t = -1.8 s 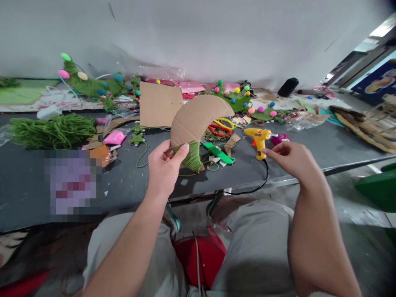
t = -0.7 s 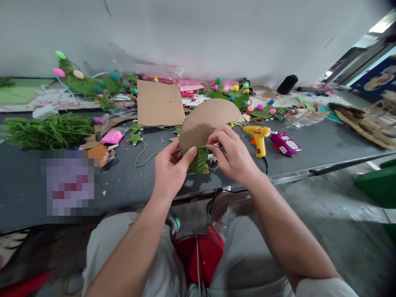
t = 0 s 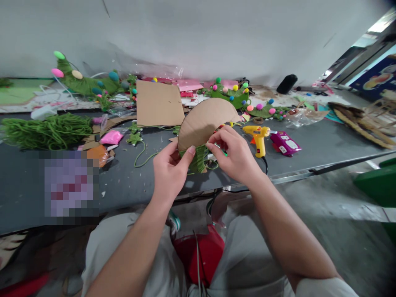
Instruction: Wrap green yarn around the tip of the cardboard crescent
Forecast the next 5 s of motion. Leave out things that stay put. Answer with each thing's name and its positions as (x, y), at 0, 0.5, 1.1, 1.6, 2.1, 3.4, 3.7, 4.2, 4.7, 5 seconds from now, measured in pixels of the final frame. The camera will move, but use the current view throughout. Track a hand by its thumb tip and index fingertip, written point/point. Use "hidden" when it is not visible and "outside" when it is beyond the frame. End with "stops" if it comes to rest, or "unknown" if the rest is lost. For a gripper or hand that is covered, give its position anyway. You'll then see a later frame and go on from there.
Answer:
cardboard crescent partly wrapped in green yarn: (198, 125) (195, 122) (189, 100) (181, 96) (186, 105) (190, 120) (190, 122) (193, 119) (194, 118) (196, 117)
green yarn strand: (205, 146) (206, 143) (196, 151) (207, 140) (218, 137) (205, 153) (205, 153) (198, 146) (193, 145) (194, 144)
left hand: (197, 148)/(194, 145) (194, 147)/(191, 148) (178, 142)/(182, 140) (170, 140)/(172, 137) (176, 142)/(180, 137) (186, 145)/(186, 139) (186, 145)/(184, 141) (191, 147)/(188, 149) stops
right hand: (212, 145)/(212, 147) (210, 142)/(213, 151) (192, 167)/(186, 161) (225, 135)/(225, 140) (246, 132)/(245, 134) (209, 153)/(210, 157) (208, 153)/(210, 156) (198, 146)/(200, 149) (196, 142)/(197, 148) (197, 142)/(200, 151)

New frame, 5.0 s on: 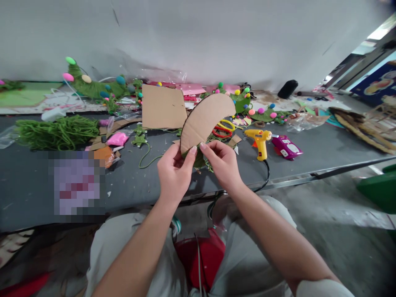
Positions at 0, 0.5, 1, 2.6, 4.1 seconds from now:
cardboard crescent partly wrapped in green yarn: (201, 120) (199, 121) (200, 124) (247, 178) (232, 191)
green yarn strand: (199, 146) (199, 147) (201, 147) hidden (204, 165)
left hand: (197, 149)/(194, 150) (199, 150)/(195, 149) (201, 151)/(195, 146) (212, 182)/(217, 166) (208, 185)/(209, 164)

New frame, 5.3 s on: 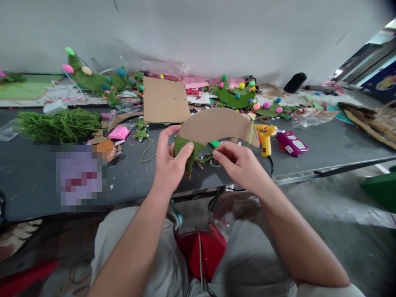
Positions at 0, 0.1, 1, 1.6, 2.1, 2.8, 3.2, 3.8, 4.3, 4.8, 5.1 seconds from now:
cardboard crescent partly wrapped in green yarn: (213, 125) (215, 124) (187, 115) (172, 115) (207, 122) (203, 120) (214, 122) (234, 199) (221, 202) (219, 195) (217, 192)
green yarn strand: (207, 157) (207, 157) (205, 131) (199, 146) (192, 146) (196, 147) (198, 148) (202, 165) (204, 166) (202, 162) (201, 161)
left hand: (193, 144)/(181, 130) (193, 143)/(182, 129) (165, 137)/(152, 123) (156, 135)/(140, 125) (182, 142)/(170, 125) (180, 141)/(167, 126) (185, 143)/(176, 128) (199, 179)/(198, 165) (204, 180)/(207, 171) (200, 172)/(201, 161) (200, 171)/(199, 159)
right hand: (216, 155)/(217, 160) (215, 154)/(216, 159) (277, 115)/(244, 125) (257, 122)/(244, 118) (196, 152)/(196, 149) (202, 148)/(204, 154) (201, 150)/(202, 153) (207, 161)/(204, 164) (206, 165)/(210, 169) (206, 162)/(207, 163) (204, 163)/(199, 163)

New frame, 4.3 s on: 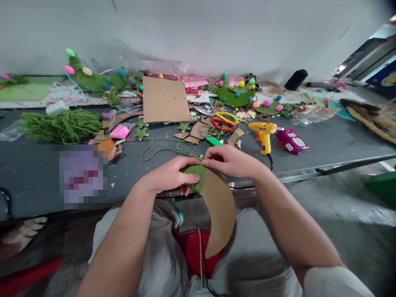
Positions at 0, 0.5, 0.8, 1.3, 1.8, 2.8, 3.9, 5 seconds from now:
cardboard crescent partly wrapped in green yarn: (220, 199) (218, 192) (215, 190) (212, 186) (214, 185) (208, 163) (185, 163) (187, 144)
green yarn strand: (203, 164) (201, 160) (200, 159) (201, 158) (201, 157) (205, 137) (208, 155) (203, 148)
left hand: (203, 178)/(206, 169) (199, 170)/(199, 159) (198, 169)/(198, 158) (199, 171)/(201, 160) (199, 169)/(201, 158) (198, 155)/(197, 145) (190, 162)/(191, 154) (185, 143)/(183, 137)
right hand: (204, 163)/(209, 167) (205, 160)/(206, 161) (202, 161)/(198, 161) (206, 157)/(205, 162) (204, 158)/(203, 162) (208, 150)/(203, 146) (212, 157)/(212, 157) (205, 151)/(204, 157)

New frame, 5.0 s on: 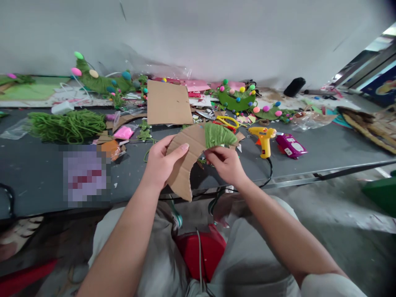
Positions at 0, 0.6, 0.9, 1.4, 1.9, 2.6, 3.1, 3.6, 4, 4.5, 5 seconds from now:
cardboard crescent partly wrapped in green yarn: (191, 146) (193, 157) (194, 164) (195, 164) (193, 146) (190, 150) (193, 155) (189, 155) (188, 152) (177, 139) (178, 139)
green yarn strand: (205, 150) (208, 159) (215, 159) (220, 153) (208, 157) (205, 159) (216, 159) (216, 163) (216, 160) (208, 153) (204, 153)
left hand: (189, 146)/(187, 139) (195, 158)/(194, 152) (199, 166)/(198, 161) (197, 168)/(196, 161) (189, 148)/(188, 142) (189, 152)/(189, 148) (195, 156)/(194, 150) (191, 156)/(190, 150) (187, 154)/(186, 149) (176, 142)/(173, 137) (177, 141)/(173, 136)
right hand: (207, 154)/(206, 159) (210, 164)/(208, 165) (218, 160)/(216, 161) (225, 151)/(222, 152) (209, 155)/(209, 158) (209, 161)/(207, 162) (218, 159)/(227, 160) (222, 162)/(233, 164) (224, 160)/(222, 150) (219, 160)/(216, 144) (211, 163)/(209, 167)

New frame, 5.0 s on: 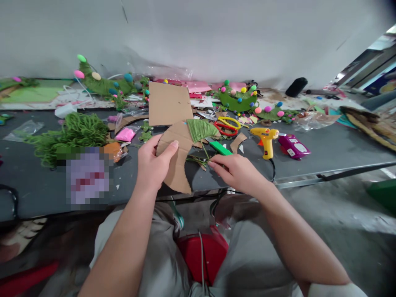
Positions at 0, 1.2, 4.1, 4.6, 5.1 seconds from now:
cardboard crescent partly wrapped in green yarn: (179, 140) (186, 154) (203, 154) (201, 154) (198, 147)
green yarn strand: (206, 154) (217, 144) (217, 164) (217, 157) (212, 161)
left hand: (179, 142)/(174, 138) (185, 155)/(182, 146) (197, 160)/(194, 151) (196, 161)/(194, 151) (193, 153)/(190, 144)
right hand: (213, 164)/(211, 168) (226, 147)/(232, 150) (206, 153)/(207, 147) (230, 132)/(231, 141) (208, 146)/(214, 154)

